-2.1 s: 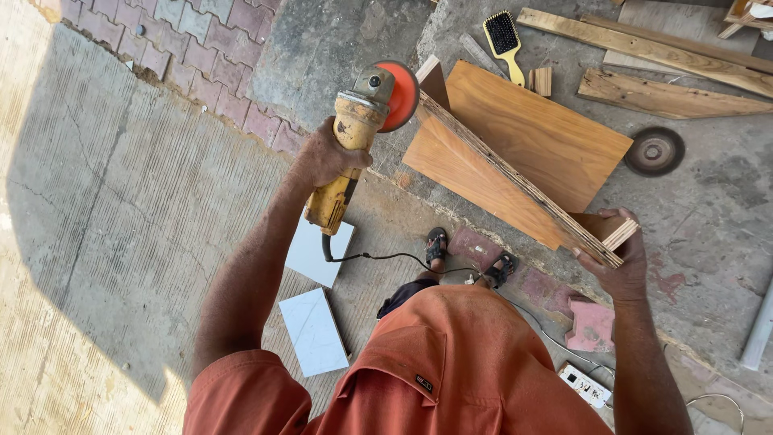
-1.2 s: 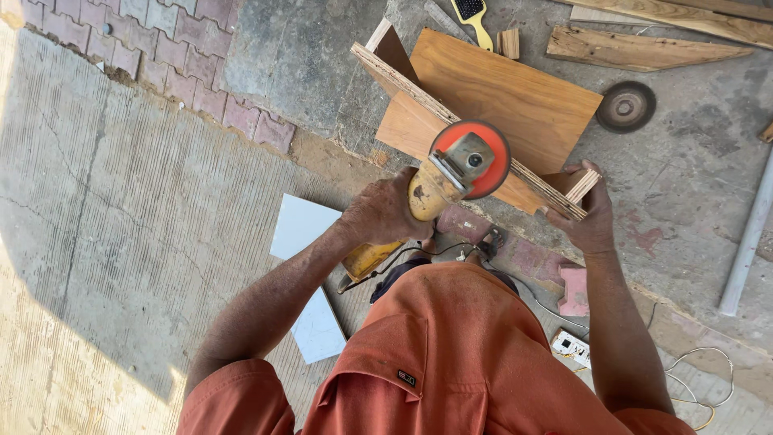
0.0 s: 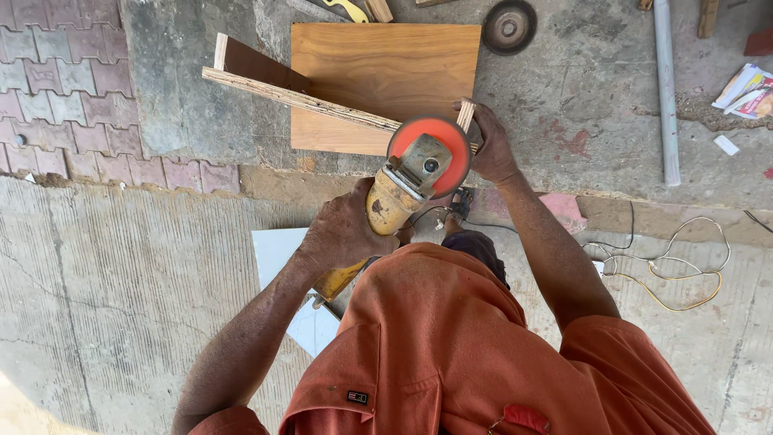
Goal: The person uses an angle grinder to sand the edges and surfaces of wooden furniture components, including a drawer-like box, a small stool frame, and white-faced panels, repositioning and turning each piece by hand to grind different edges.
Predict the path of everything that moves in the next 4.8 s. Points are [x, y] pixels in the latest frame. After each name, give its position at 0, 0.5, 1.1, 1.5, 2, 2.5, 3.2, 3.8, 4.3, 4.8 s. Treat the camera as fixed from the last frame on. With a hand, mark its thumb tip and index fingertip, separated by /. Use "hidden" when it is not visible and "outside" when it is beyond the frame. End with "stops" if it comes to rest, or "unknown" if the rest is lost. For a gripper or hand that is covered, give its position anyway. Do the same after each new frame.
yellow angle grinder with orange disc: [389, 205] [392, 170] [375, 167] [276, 225] [258, 278] [279, 256] [318, 232] [288, 251] [274, 269] [279, 264]
low plywood stool with glossy orange striped top: [342, 112] [337, 105] [339, 105] [358, 111] [370, 105] [506, 110] [661, 117] [610, 106] stops
low plywood stool with matte light-brown top: [384, 85] [384, 85] [384, 85] [384, 85] [384, 85] [384, 85] [384, 85] [385, 88] [387, 112] [372, 88]
left hand: [399, 244]/[376, 184] [401, 214]/[377, 152] [386, 205]/[359, 149] [301, 243]/[273, 218] [271, 285]/[267, 267] [289, 267]/[287, 250] [331, 245]/[325, 225] [302, 260]/[297, 244] [286, 274]/[284, 261] [289, 268]/[285, 253]
right hand: [445, 148]/[459, 107] [430, 155]/[450, 101] [437, 150]/[454, 89] [461, 154]/[501, 80] [349, 107]/[353, 74] [549, 121]/[570, 96] [712, 166]/[710, 158] [445, 98]/[454, 57] [416, 174]/[402, 122] [419, 98]/[401, 86]

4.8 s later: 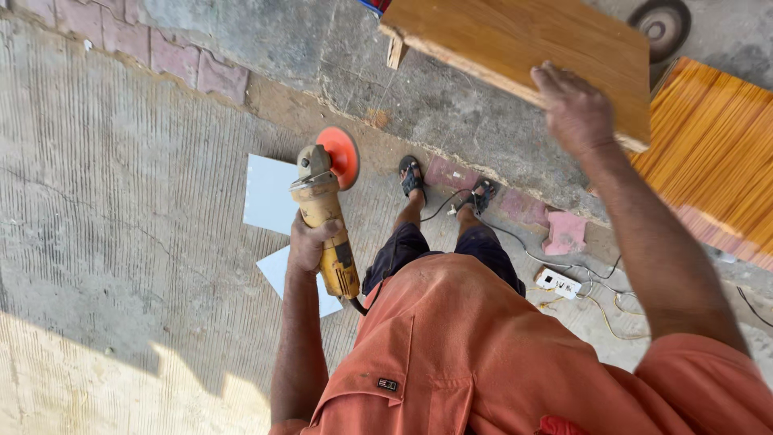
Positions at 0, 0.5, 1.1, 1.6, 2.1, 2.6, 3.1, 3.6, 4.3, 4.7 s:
yellow angle grinder with orange disc: [322, 215] [323, 161] [363, 68] [348, 67] [351, 62] [357, 52] [362, 68] [415, 98] [521, 156] [535, 171]
low plywood stool with matte light-brown top: [519, 60] [545, 85] [548, 90] [542, 86] [541, 84] [534, 87] [535, 90] [538, 94] [510, 76] [497, 75]
left hand: [337, 224]/[328, 203] [343, 189]/[321, 153] [382, 103]/[354, 54] [367, 106]/[339, 55] [369, 99]/[343, 48] [376, 89]/[348, 39] [382, 102]/[356, 57] [430, 141]/[406, 88] [515, 203]/[511, 135] [524, 216]/[525, 145]
right hand: [542, 84]/[531, 63] [574, 119]/[579, 75] [563, 112]/[574, 78] [560, 113]/[573, 80] [560, 113]/[574, 75] [558, 117]/[571, 80] [605, 170]/[710, 123] [579, 164]/[685, 122] [560, 168]/[636, 128] [554, 167]/[626, 127]

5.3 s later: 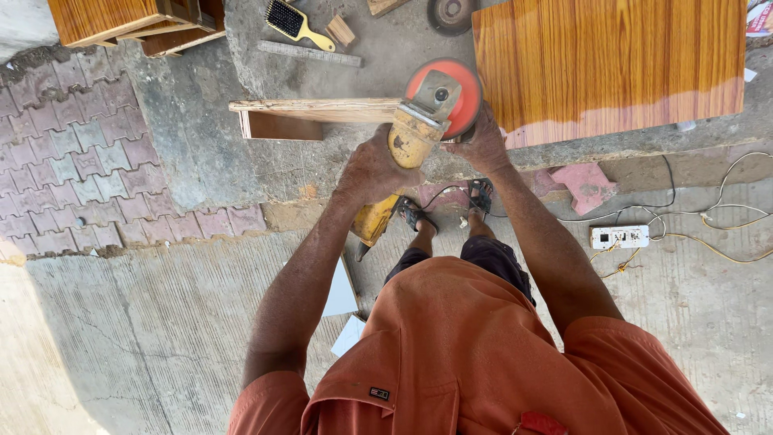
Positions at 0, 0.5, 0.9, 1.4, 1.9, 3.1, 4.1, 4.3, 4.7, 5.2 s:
yellow angle grinder with orange disc: [409, 143] [419, 130] [419, 115] [384, 134] [386, 163] [377, 143] [249, 222] [256, 243] [246, 262] [217, 274]
low plywood stool with matte light-brown top: [353, 111] [353, 111] [351, 111] [350, 110] [349, 109] [349, 110] [371, 106] [371, 96] [346, 58] [310, 99]
left hand: [419, 183]/[394, 132] [428, 172]/[405, 120] [430, 154]/[407, 107] [400, 173]/[373, 131] [398, 199]/[372, 154] [395, 180]/[366, 143] [261, 222]/[247, 208] [267, 243]/[256, 230] [256, 264]/[249, 248] [227, 277]/[218, 261]
right hand: [431, 149]/[454, 92] [425, 146]/[449, 88] [428, 147]/[456, 84] [429, 148]/[454, 88] [436, 145]/[457, 87] [432, 147]/[458, 88] [428, 146]/[465, 73] [433, 117]/[464, 56] [371, 72]/outside [300, 153]/[245, 72]

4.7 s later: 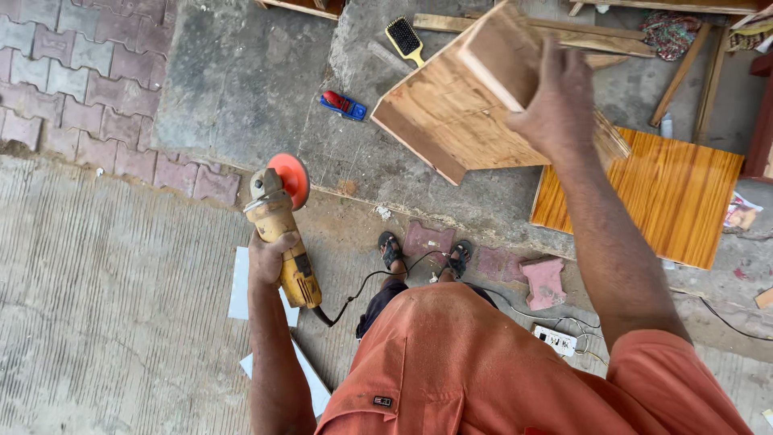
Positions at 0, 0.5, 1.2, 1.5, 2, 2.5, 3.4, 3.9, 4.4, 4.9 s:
yellow angle grinder with orange disc: [279, 230] [252, 229] [260, 185] [271, 174] [289, 173] [342, 168] [380, 150] [241, 154] [228, 229] [259, 258]
low plywood stool with matte light-brown top: [483, 103] [419, 117] [416, 143] [411, 142] [412, 144] [398, 137] [390, 136] [404, 135] [409, 131] [480, 169]
left hand: [293, 235]/[285, 217] [268, 235]/[254, 215] [285, 216]/[258, 176] [293, 207]/[265, 167] [309, 208]/[280, 164] [358, 208]/[333, 157] [394, 193]/[369, 141] [268, 175]/[241, 143] [247, 235]/[229, 214] [273, 263]/[265, 245]
right hand: [502, 123]/[550, 32] [396, 155]/[397, 68] [459, 184]/[516, 118] [455, 181]/[489, 126] [451, 182]/[480, 129] [446, 176]/[473, 129] [439, 177]/[465, 129] [457, 174]/[480, 123] [457, 139]/[465, 136] [436, 150]/[440, 131]

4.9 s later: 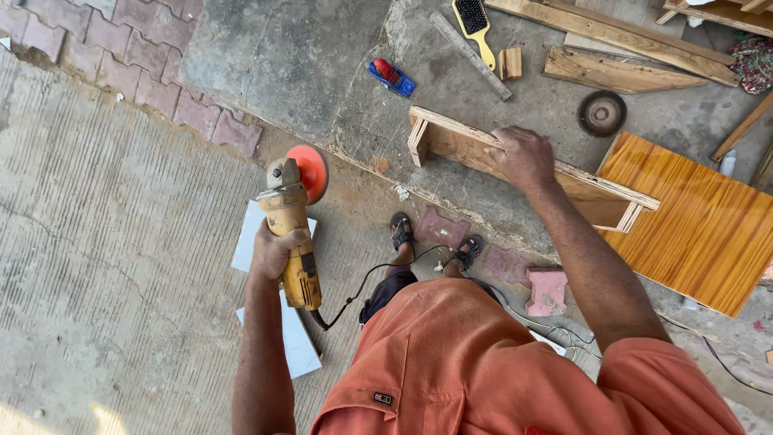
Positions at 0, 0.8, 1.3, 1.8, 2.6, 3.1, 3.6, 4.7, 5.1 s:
yellow angle grinder with orange disc: [289, 225] [313, 203] [326, 208] [316, 224] [512, 192] [528, 178] [526, 171] [325, 256] [365, 233]
low plywood stool with matte light-brown top: [531, 175] [502, 154] [483, 154] [491, 154] [476, 147] [474, 145] [479, 146] [553, 169] [707, 214]
left hand: [303, 233]/[295, 212] [327, 218]/[318, 190] [340, 223]/[328, 193] [331, 237]/[322, 211] [515, 230]/[499, 177] [527, 215]/[513, 165] [527, 210]/[510, 162] [336, 261]/[332, 244] [377, 239]/[374, 228]
right hand: [489, 146]/[497, 126] [536, 177]/[553, 144] [588, 188]/[589, 183] [603, 192]/[609, 169] [575, 187]/[579, 173] [568, 189]/[573, 175] [573, 188]/[577, 173] [540, 176]/[545, 150] [694, 218]/[717, 208]

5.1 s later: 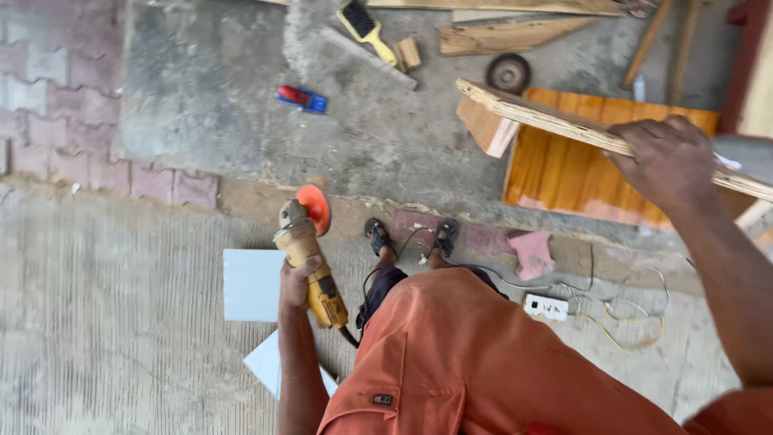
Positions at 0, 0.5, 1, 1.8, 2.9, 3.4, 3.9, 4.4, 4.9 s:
yellow angle grinder with orange disc: [307, 256] [327, 255] [329, 253] [318, 222] [356, 223] [343, 242] [320, 249] [272, 253] [251, 243]
low plywood stool with matte light-brown top: [616, 145] [617, 162] [604, 169] [640, 174] [622, 158] stops
wooden stool with square legs and frame: hidden hidden hidden hidden hidden hidden hidden [460, 102] [446, 129]
left hand: [319, 258]/[317, 247] [340, 254]/[335, 240] [342, 254]/[334, 236] [328, 222]/[329, 207] [366, 218]/[361, 211] [355, 237]/[346, 230] [330, 246]/[324, 237] [282, 250]/[280, 238] [261, 247]/[257, 232]
right hand: [602, 152]/[618, 137] [588, 196]/[573, 179] [589, 221]/[641, 233] [668, 225]/[656, 203] [725, 97]/[722, 92] unknown

